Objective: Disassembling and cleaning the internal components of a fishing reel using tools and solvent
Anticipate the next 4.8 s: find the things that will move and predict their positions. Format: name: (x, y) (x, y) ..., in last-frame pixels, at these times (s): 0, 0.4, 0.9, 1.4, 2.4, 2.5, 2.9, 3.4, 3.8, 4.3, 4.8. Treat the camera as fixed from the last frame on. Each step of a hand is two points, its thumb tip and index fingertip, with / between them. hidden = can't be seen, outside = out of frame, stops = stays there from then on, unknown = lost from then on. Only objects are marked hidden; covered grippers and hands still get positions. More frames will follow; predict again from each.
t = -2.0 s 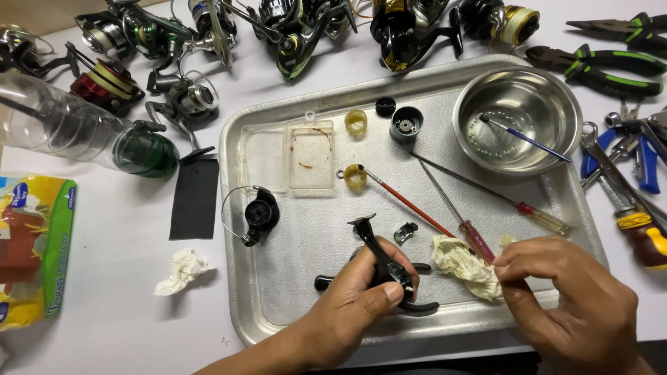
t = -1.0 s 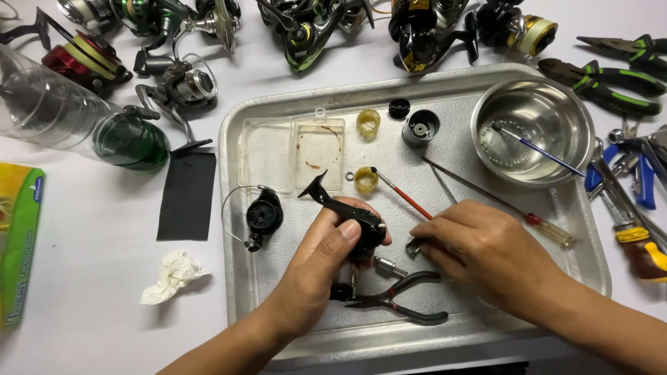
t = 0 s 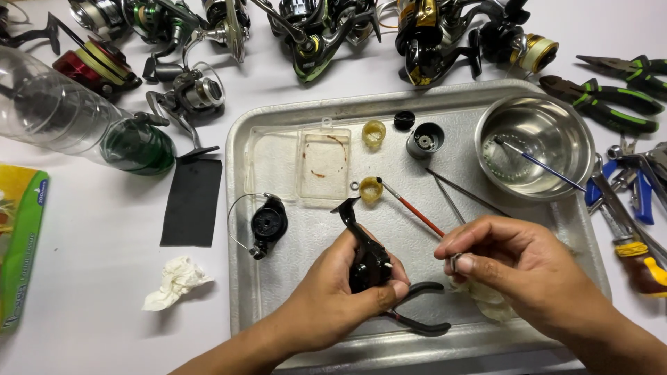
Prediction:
black fishing reel body: (368, 258) (375, 254) (382, 266) (393, 278) (395, 282) (394, 283) (399, 282) (398, 287) (395, 291) (393, 297) (386, 293)
small chrome reel cover: (456, 264) (470, 253) (475, 279) (450, 288) (442, 283) (453, 269) (444, 262) (401, 270) (395, 275) (396, 284) (401, 298)
left hand: (405, 286)/(393, 264) (407, 290)/(405, 259) (407, 298)/(389, 260) (411, 311)/(402, 272) (408, 314)/(405, 278) (406, 306)/(405, 288) (380, 274)/(397, 304) (377, 270)/(404, 299) (378, 271)/(394, 304) (384, 278)/(396, 303) (416, 333)/(398, 276)
right hand: (456, 264)/(450, 257) (460, 255)/(439, 254) (479, 297)/(460, 268) (453, 306)/(445, 280) (452, 290)/(444, 274) (462, 285)/(456, 257) (452, 276)/(442, 238) (423, 271)/(402, 251) (416, 279)/(403, 263) (415, 294)/(409, 270) (416, 312)/(416, 288)

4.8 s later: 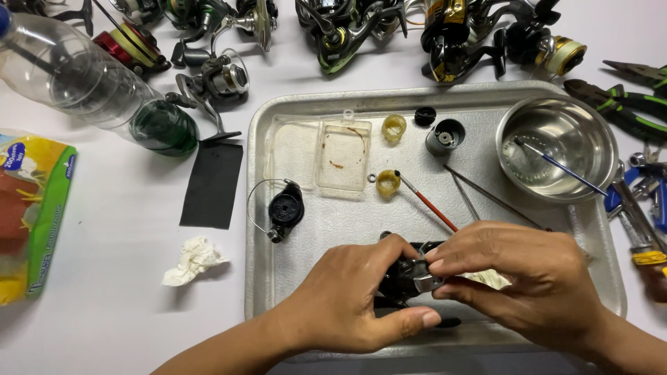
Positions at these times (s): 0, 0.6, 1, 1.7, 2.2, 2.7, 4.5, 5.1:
black fishing reel body: (404, 279) (424, 272) (419, 260) (373, 211) (383, 220) (381, 217) (394, 229) (398, 232)
small chrome reel cover: (425, 279) (445, 294) hidden hidden hidden hidden hidden hidden
long screwdriver with clear and red handle: (511, 208) (511, 208) (511, 208) (511, 208) (532, 219) (553, 227) hidden (549, 285)
left hand: (433, 318)/(415, 265) (446, 314)/(416, 255) (445, 309)/(469, 263) (397, 250)/(397, 214) (401, 255)/(400, 222) (401, 247)/(396, 213) (411, 259)/(406, 223) (415, 263)/(409, 225)
right hand: (435, 298)/(436, 274) (448, 304)/(454, 286) (443, 302)/(461, 298) (554, 238)/(541, 229) (551, 236)/(554, 224) (587, 249)/(579, 230) unknown

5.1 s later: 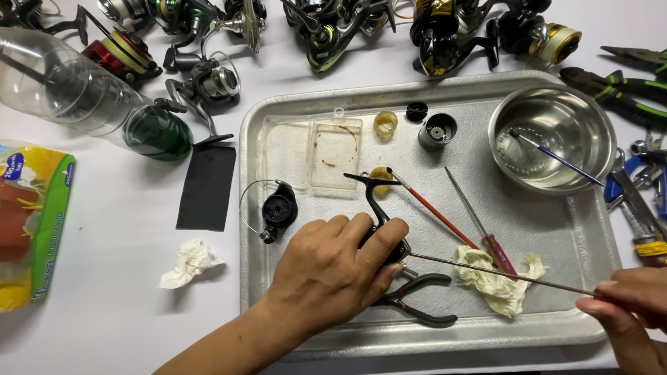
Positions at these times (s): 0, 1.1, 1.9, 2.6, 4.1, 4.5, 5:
black fishing reel body: (388, 233) (386, 235) (377, 231) (387, 241) (393, 242) (406, 242) (430, 262)
long screwdriver with clear and red handle: (542, 283) (539, 291) (526, 303) (535, 308) (534, 316) (552, 258) (506, 231)
left hand: (405, 264)/(398, 226) (406, 269)/(406, 232) (393, 262)/(399, 234) (417, 269)/(399, 234) (424, 274)/(404, 236) (412, 280)/(412, 214) (419, 282)/(425, 260)
right hand: (592, 305)/(601, 288) (579, 307)/(565, 300) (549, 327)/(550, 302) (568, 336)/(563, 306) (548, 329)/(542, 318) (545, 287)/(530, 273) (454, 283)/(447, 270)

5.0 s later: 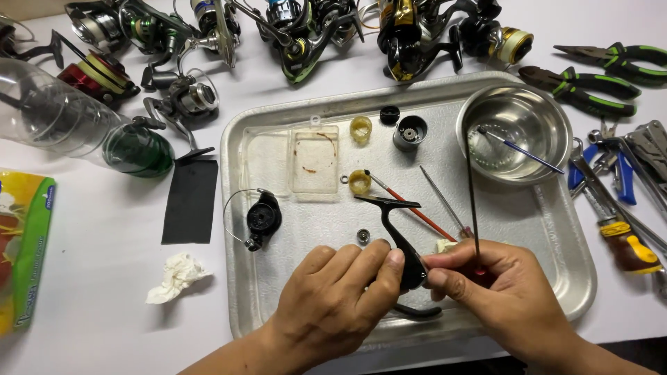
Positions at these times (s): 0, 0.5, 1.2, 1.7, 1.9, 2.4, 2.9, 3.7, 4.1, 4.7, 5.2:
black fishing reel body: (404, 258) (413, 260) (403, 241) (399, 239) (400, 240) (408, 249) (401, 243) (375, 235) (313, 210) (323, 208) (301, 200)
long screwdriver with clear and red handle: (475, 224) (448, 231) (463, 201) (542, 217) (536, 226) (514, 233) (515, 239) stops
left hand: (391, 277)/(396, 256) (404, 282)/(403, 269) (394, 263)/(399, 242) (380, 259)/(388, 227) (380, 259)/(388, 223) (382, 260)/(393, 236) (378, 254)/(385, 238) (353, 246)/(353, 211) (291, 217)/(296, 195) (300, 219)/(305, 202) (289, 211)/(279, 195)
right hand: (431, 277)/(424, 265) (418, 284)/(412, 250) (415, 264)/(421, 236) (531, 239)/(506, 210) (555, 244)/(537, 211) (521, 246)/(520, 228) (518, 244)/(509, 223) (440, 231)/(429, 206) (421, 206)/(407, 190) (380, 266)/(389, 259) (414, 231)/(418, 226)

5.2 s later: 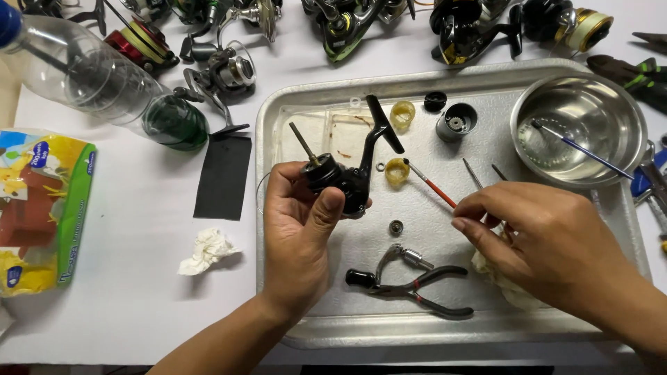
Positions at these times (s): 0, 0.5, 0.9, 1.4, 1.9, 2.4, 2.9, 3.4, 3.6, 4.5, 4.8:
black fishing reel body: (346, 182) (369, 200) (321, 233) (308, 268) (338, 271) (321, 253) (335, 245) (347, 240) stops
reel crank handle with black knob: (388, 258) (388, 258) (395, 256) (408, 262) (490, 258) (505, 249) (481, 251) (466, 248) (462, 248) (449, 172) (425, 159)
left hand: (334, 192)/(321, 175) (355, 199)/(352, 186) (323, 237)/(307, 219) (310, 276)/(295, 243) (327, 276)/(322, 238) (321, 265)/(301, 243) (337, 258)/(319, 234) (342, 255)/(335, 234) (410, 281)/(397, 247) (435, 186)/(443, 169) (413, 172)/(424, 156)
right hand: (459, 225)/(464, 219) (470, 195)/(455, 180) (423, 265)/(439, 242) (439, 264)/(448, 253) (521, 262)/(526, 245) (542, 253)/(548, 234) (521, 260)/(526, 243) (498, 255)/(517, 242) (495, 250)/(516, 239) (502, 222)/(506, 213) (471, 234)/(481, 214)

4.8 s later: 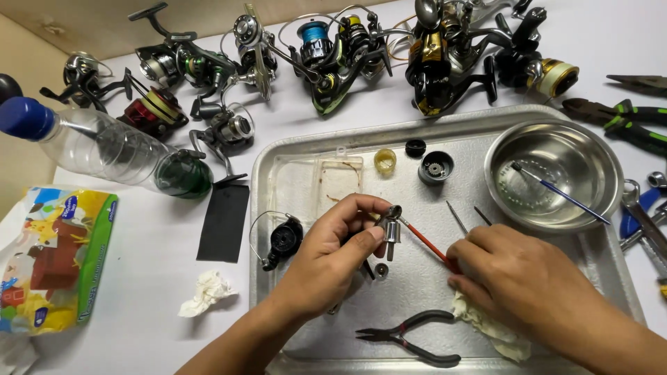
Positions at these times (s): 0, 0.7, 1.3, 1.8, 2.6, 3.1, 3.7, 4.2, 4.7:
reel crank handle with black knob: (388, 219) (359, 196) (368, 204) (363, 205) (324, 193) (339, 205) (352, 211) (377, 238) (395, 251)
red-handled paintbrush: (429, 244) (440, 296) (449, 270) (482, 257) (394, 209) (411, 205) stops
short screwdriver with red handle: (462, 226) (474, 263) (483, 246) (498, 290) (498, 290) (498, 290) (498, 290) (498, 290) hidden
stainless steel bowl: (552, 176) (552, 176) (552, 176) (552, 176) (552, 176) (552, 176) (526, 211) (443, 261) (438, 263)
blue-handled paintbrush: (560, 194) (560, 194) (560, 194) (560, 194) (560, 194) (560, 194) (560, 194) (560, 194) (453, 268)
left hand: (379, 230)/(391, 213) (357, 209)/(359, 189) (365, 218)/(367, 197) (359, 220)/(361, 196) (321, 208)/(321, 187) (336, 218)/(339, 198) (347, 227)/(350, 207) (372, 252)/(377, 225) (379, 261)/(396, 243)
right hand: (452, 281)/(461, 262) (474, 329)/(491, 321) (480, 311)/(500, 302) (519, 291)/(529, 283) (440, 212)/(459, 219) (564, 146)/(581, 139) (567, 181)/(572, 174) (479, 231)/(477, 222) (455, 280)/(475, 272)

